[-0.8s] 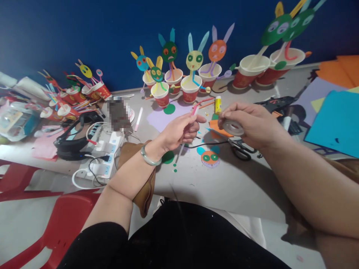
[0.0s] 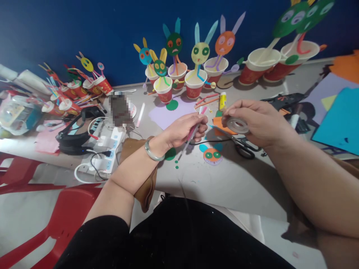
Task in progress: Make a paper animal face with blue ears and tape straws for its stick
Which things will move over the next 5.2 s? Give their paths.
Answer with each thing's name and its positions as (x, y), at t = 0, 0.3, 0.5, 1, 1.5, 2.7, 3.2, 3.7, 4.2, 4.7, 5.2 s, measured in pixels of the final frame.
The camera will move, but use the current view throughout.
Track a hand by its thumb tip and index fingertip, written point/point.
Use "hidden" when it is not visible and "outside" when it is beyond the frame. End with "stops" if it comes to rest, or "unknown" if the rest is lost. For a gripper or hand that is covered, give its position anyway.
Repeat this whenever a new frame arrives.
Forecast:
pink and white straws: (194, 129) (195, 129) (196, 129) (194, 126) (198, 130) (199, 130) (200, 131) (201, 130) (203, 131) (201, 132) (200, 132)
roll of clear tape: (237, 125) (238, 124) (238, 124) (238, 125) (238, 125) (225, 129) (226, 129) (231, 121) (231, 122) (228, 124) (227, 125)
left hand: (205, 114)/(204, 122) (208, 116)/(206, 122) (208, 116)/(207, 121) (203, 112)/(208, 121) (211, 115)/(209, 121) (213, 121)/(209, 129) (212, 121)/(212, 127) (211, 120)/(211, 127) (214, 122)/(215, 130) (212, 120)/(212, 127) (213, 120)/(213, 127)
right hand: (221, 111)/(227, 114) (221, 112)/(228, 114) (220, 112)/(229, 114) (219, 110)/(228, 113) (223, 112)/(229, 114) (215, 125)/(219, 127) (214, 126)/(217, 128) (222, 116)/(223, 121) (223, 116)/(218, 116) (221, 116)/(213, 116) (221, 117)/(211, 116)

